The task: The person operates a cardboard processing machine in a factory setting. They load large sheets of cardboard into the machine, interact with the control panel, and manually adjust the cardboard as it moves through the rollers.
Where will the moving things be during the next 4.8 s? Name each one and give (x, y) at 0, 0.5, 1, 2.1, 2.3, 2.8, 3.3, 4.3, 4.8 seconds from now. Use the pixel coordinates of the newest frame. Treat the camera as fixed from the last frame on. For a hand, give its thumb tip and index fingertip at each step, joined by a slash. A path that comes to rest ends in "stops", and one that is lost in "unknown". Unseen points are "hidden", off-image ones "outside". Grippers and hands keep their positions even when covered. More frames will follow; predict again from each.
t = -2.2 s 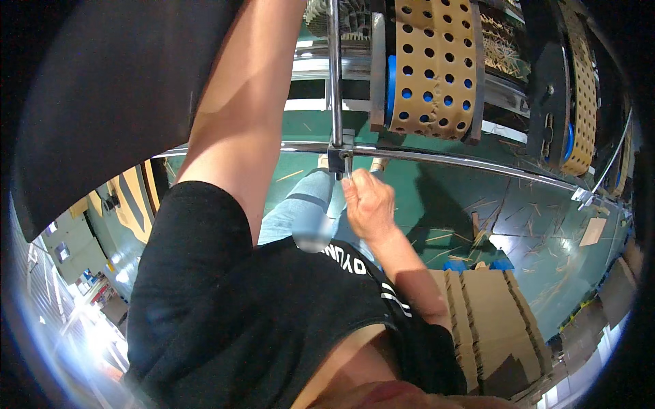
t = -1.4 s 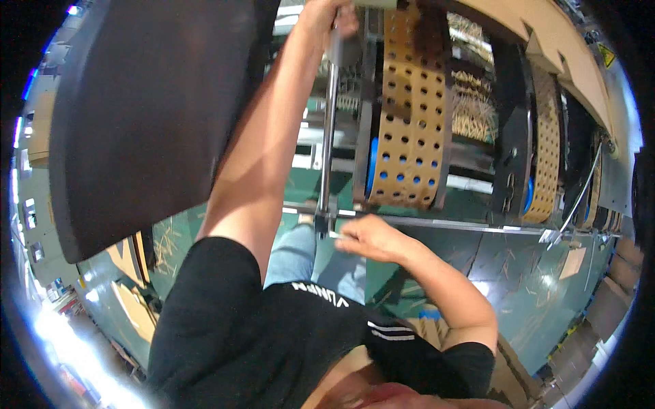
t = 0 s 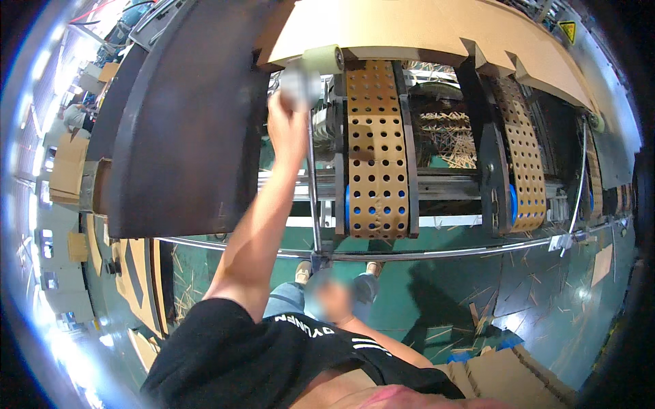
metal hex key: hidden (353, 275) (350, 278) (359, 279) (355, 278) (343, 272) (330, 274) (368, 285) (350, 274)
metal guide rod with green roller: (311, 158) (345, 157) stops
left hand: (302, 98)/(289, 89) (222, 258)/(224, 238) (221, 248)/(222, 239) (227, 251)/(230, 245) (224, 251)/(228, 244) (218, 250)/(224, 239) (247, 257)/(254, 238) (270, 258)/(273, 253) (261, 252)/(270, 239)
right hand: (314, 289)/(321, 290) (350, 278)/(354, 286) (348, 280)/(348, 290) (355, 281)/(357, 290) (351, 279)/(353, 289) (328, 274)/(333, 282) (326, 277)/(321, 285) (355, 287)/(356, 297) (343, 276)/(349, 284)

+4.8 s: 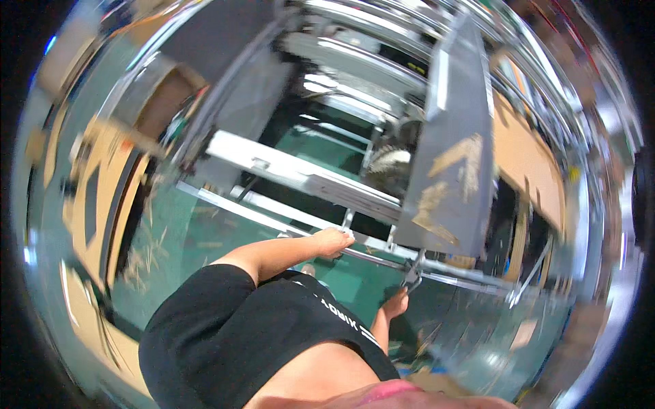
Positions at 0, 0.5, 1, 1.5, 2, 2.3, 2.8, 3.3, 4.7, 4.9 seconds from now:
metal hex key: (405, 285) (345, 276) (182, 99) hidden hidden hidden hidden hidden hidden hidden
left hand: (337, 253)/(348, 244) (235, 274)/(237, 263) (170, 296)/(168, 291) (155, 260)/(157, 257) (117, 193)/(120, 193) (127, 118)/(131, 115) (151, 91)/(154, 92) (173, 69)/(175, 68) outside outside
right hand: (405, 287)/(398, 293) (338, 284)/(339, 289) (179, 111)/(188, 105) (128, 208)/(126, 201) (101, 138)/(101, 130) (104, 107)/(107, 100) (130, 67)/(133, 62) (150, 47)/(153, 43) outside outside

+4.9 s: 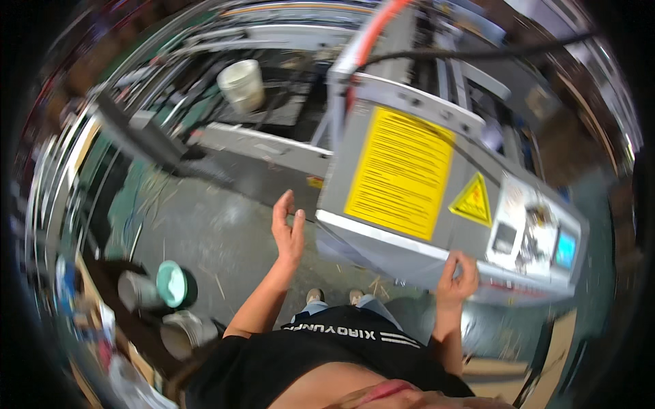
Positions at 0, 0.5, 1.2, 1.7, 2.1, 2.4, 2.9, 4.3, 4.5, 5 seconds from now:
left hand: (301, 212)/(290, 194) (322, 197)/(311, 182) (331, 206)/(322, 187) (341, 215)/(332, 187) (338, 213)/(329, 186) (333, 208)/(325, 186) (297, 191)/(290, 174) (298, 203)/(292, 186) (304, 201)/(296, 185) (315, 229)/(321, 202)
right hand: (454, 255)/(458, 254) (555, 278)/(563, 276) (553, 275)/(564, 278) (528, 272)/(540, 277) (524, 268)/(537, 272) (523, 268)/(534, 271) (571, 277)/(577, 273) (569, 265)/(571, 261) (570, 269)/(575, 265) (464, 320)/(465, 323)

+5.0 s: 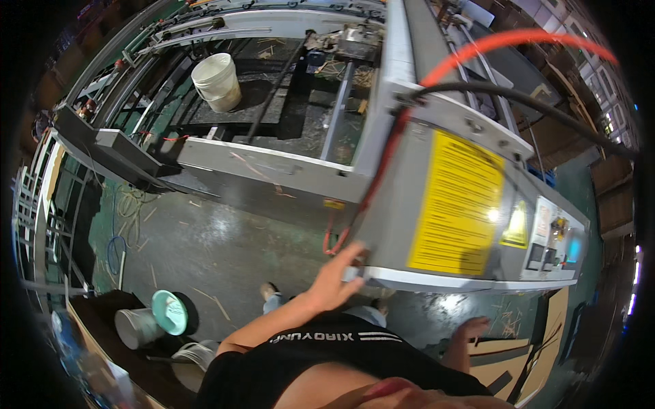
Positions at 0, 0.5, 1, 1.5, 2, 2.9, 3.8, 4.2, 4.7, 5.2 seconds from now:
die-cut cardboard sheet: hidden (398, 36) (398, 36) (398, 36) (398, 36) (334, 15) outside outside stops
left hand: (360, 279)/(361, 246) (216, 173)/(220, 154) (208, 127)/(216, 117) (283, 69)/(291, 62) (329, 31)/(336, 22) (333, 33)/(339, 25) (301, 26)/(303, 25) (324, 27)/(330, 23) (337, 30)/(344, 28) (319, 27)/(326, 24)
right hand: (485, 316)/(486, 318) (232, 178)/(238, 161) (232, 165)/(249, 158) (233, 170)/(246, 168) (251, 91)/(262, 86) (371, 85)/(379, 86) (380, 83)/(386, 83) (372, 27)/(383, 30) (370, 32)/(374, 30) (384, 50)/(390, 46)

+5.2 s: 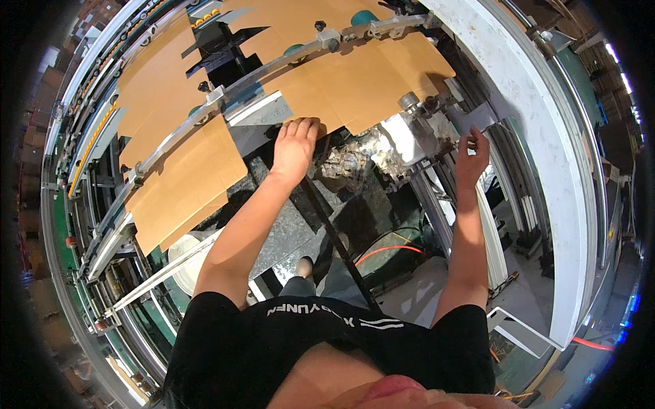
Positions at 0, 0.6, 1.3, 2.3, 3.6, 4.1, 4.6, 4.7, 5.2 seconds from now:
die-cut cardboard sheet: (338, 63) (315, 84) (269, 114) (174, 200) stops
die-cut cardboard sheet: hidden (444, 65) (444, 65) (444, 65) (311, 97) (283, 122) (277, 116) (271, 115) (118, 219)
left hand: (308, 139)/(316, 123) (363, 133)/(365, 112) (296, 134)/(293, 131) (343, 133)/(354, 112) (345, 135)/(346, 119) (294, 136)/(289, 138) (271, 176)/(268, 164) (272, 178)/(269, 163) (245, 173)/(223, 157)
right hand: (464, 137)/(471, 126) (440, 162)/(440, 157) (431, 155)/(432, 156) (429, 162)/(430, 158) (437, 158)/(433, 159) (437, 154)/(431, 155) stops

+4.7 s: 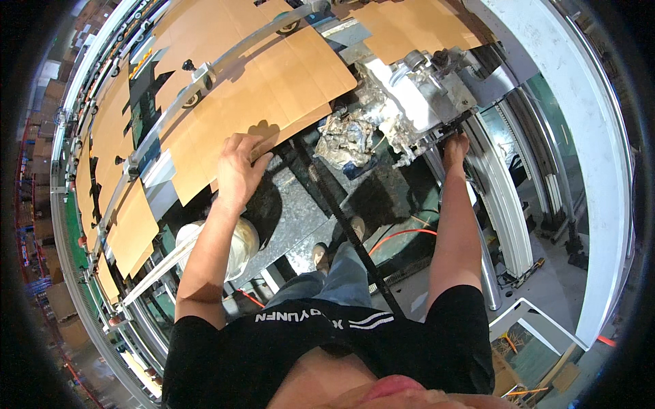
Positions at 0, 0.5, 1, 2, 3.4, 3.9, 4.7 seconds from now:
die-cut cardboard sheet: (248, 82) (102, 213) stops
left hand: (265, 157)/(260, 140) (236, 154)/(211, 138) (172, 220)/(168, 220) (183, 223)/(158, 217) (312, 158)/(308, 127) (343, 123)/(338, 96) (362, 103)/(357, 76)
right hand: (452, 130)/(448, 129) (453, 130)/(449, 125) (463, 151)/(470, 144) (447, 232)/(453, 223) (463, 161)/(469, 153) (464, 324)/(477, 321) (451, 347)/(465, 351)

